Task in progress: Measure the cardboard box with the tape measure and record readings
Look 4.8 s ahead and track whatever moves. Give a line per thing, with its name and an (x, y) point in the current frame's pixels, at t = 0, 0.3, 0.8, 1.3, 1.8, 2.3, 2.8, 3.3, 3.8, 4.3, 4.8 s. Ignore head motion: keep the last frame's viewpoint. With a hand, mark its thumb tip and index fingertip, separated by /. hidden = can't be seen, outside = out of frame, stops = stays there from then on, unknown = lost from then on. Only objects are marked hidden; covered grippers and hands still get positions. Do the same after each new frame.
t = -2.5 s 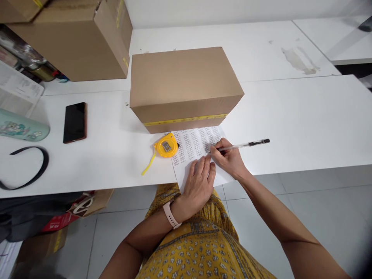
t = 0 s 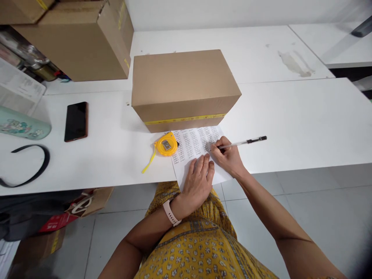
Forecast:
yellow tape measure: (167, 144) (167, 144) (167, 144) (167, 144) (167, 144) (171, 144) (167, 143) (201, 188) (105, 71) (113, 77) (113, 78)
left hand: (209, 176)/(211, 162) (209, 176)/(211, 162) (209, 176)/(211, 162) (209, 176)/(211, 162) (208, 176)/(211, 162) (183, 160)/(177, 144) (174, 155)/(167, 145) (210, 206)/(203, 169) (84, 45)/(104, 58) (97, 56)/(112, 66) (99, 58)/(114, 70)
right hand: (210, 146)/(218, 152) (211, 146)/(218, 151) (211, 146)/(219, 151) (211, 145)/(219, 150) (215, 143)/(221, 148) (258, 137)/(251, 124) (267, 139)/(261, 129) (229, 194)/(215, 187) (233, 49)/(241, 56) (218, 67)/(220, 71) (219, 65)/(221, 83)

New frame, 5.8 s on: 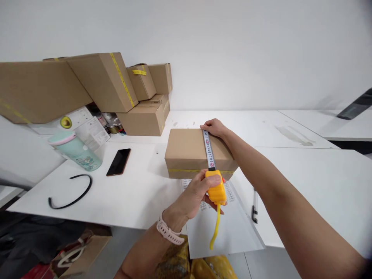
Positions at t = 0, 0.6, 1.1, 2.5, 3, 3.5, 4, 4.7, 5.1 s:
yellow tape measure: (216, 188) (164, 187) (155, 156) (215, 210) (214, 211) (214, 211) (206, 243) outside (219, 270)
cardboard box with yellow tape: (201, 153) (201, 153) (202, 149) (201, 145) (200, 145) (200, 145) (191, 162) (200, 153) (200, 153)
left hand: (222, 178)/(222, 179) (173, 191)/(166, 170) (159, 155)/(159, 145) (227, 221)/(217, 197) (226, 222)/(217, 197) (227, 222)/(216, 198) (215, 271)/(208, 224) outside/(226, 276) outside/(217, 233)
right hand: (201, 128)/(207, 132) (248, 117)/(237, 126) (229, 128)/(229, 133) (219, 124)/(206, 124) (219, 125)/(206, 124) (218, 126)/(206, 125) (210, 159)/(215, 144) (307, 218)/(287, 213) (240, 247)/(244, 267)

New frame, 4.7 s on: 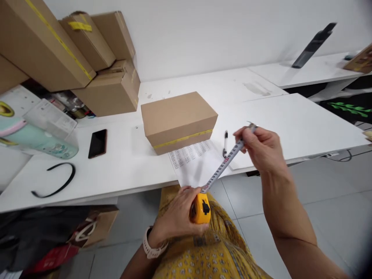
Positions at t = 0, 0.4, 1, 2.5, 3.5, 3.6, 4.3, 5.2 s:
yellow tape measure: (201, 208) (200, 190) (178, 155) (172, 155) stops
black and clear pen: (226, 144) (226, 144) (237, 143) (221, 142) stops
left hand: (207, 229)/(205, 192) (204, 202)/(195, 169) (186, 163)/(188, 151) (208, 177)/(208, 163) stops
right hand: (245, 130)/(237, 135) (211, 170)/(215, 182) (236, 136)/(230, 133) (200, 147)/(208, 151) stops

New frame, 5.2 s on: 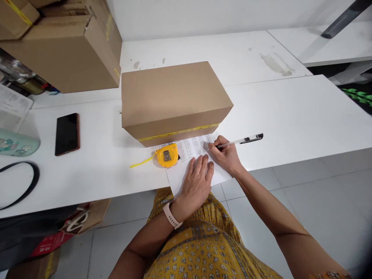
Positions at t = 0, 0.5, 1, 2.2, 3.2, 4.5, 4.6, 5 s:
yellow tape measure: (167, 156) (167, 156) (167, 156) (167, 156) (167, 156) (190, 172) (187, 163) (141, 95)
left hand: (210, 180)/(211, 163) (210, 179)/(211, 163) (209, 179)/(211, 163) (209, 178)/(211, 163) (209, 178)/(211, 162) (197, 193)/(188, 167) (192, 184)/(186, 159) (128, 84)/(137, 89)
right hand: (207, 144)/(217, 150) (207, 145)/(216, 151) (207, 145)/(216, 151) (209, 144)/(217, 150) (209, 144)/(218, 150) (211, 167)/(203, 168) (208, 161)/(202, 165) (230, 42)/(225, 73)

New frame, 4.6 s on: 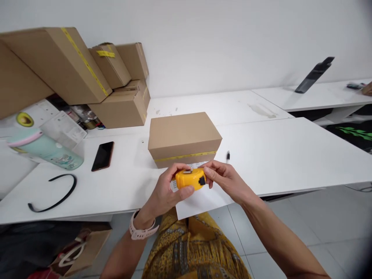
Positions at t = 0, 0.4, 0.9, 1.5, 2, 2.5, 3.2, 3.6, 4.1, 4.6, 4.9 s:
yellow tape measure: (191, 179) (164, 131) (131, 133) (137, 133) (136, 134) (173, 186) (195, 174) (182, 178) (143, 163) (188, 174) (199, 181)
cardboard box with yellow tape: (184, 139) (184, 139) (184, 139) (184, 139) (184, 139) (184, 139) (184, 139) (184, 139) (182, 138) (183, 127) (183, 127)
left hand: (193, 187)/(189, 171) (164, 127)/(165, 128) (127, 125)/(131, 128) (132, 124)/(137, 126) (133, 125)/(137, 126) (173, 181)/(180, 167) (197, 160)/(199, 161) (185, 170)/(185, 161) (147, 159)/(143, 149) (197, 178)/(187, 164) (210, 183)/(201, 171)
right hand: (202, 168)/(200, 176) (208, 111)/(212, 121) (206, 115)/(213, 124) (202, 120)/(206, 121) (204, 121)/(206, 122) (198, 100)/(202, 100) (175, 117)/(184, 116) (188, 94)/(188, 104) (205, 124)/(204, 120) (198, 104)/(194, 109) (197, 103)/(188, 100)

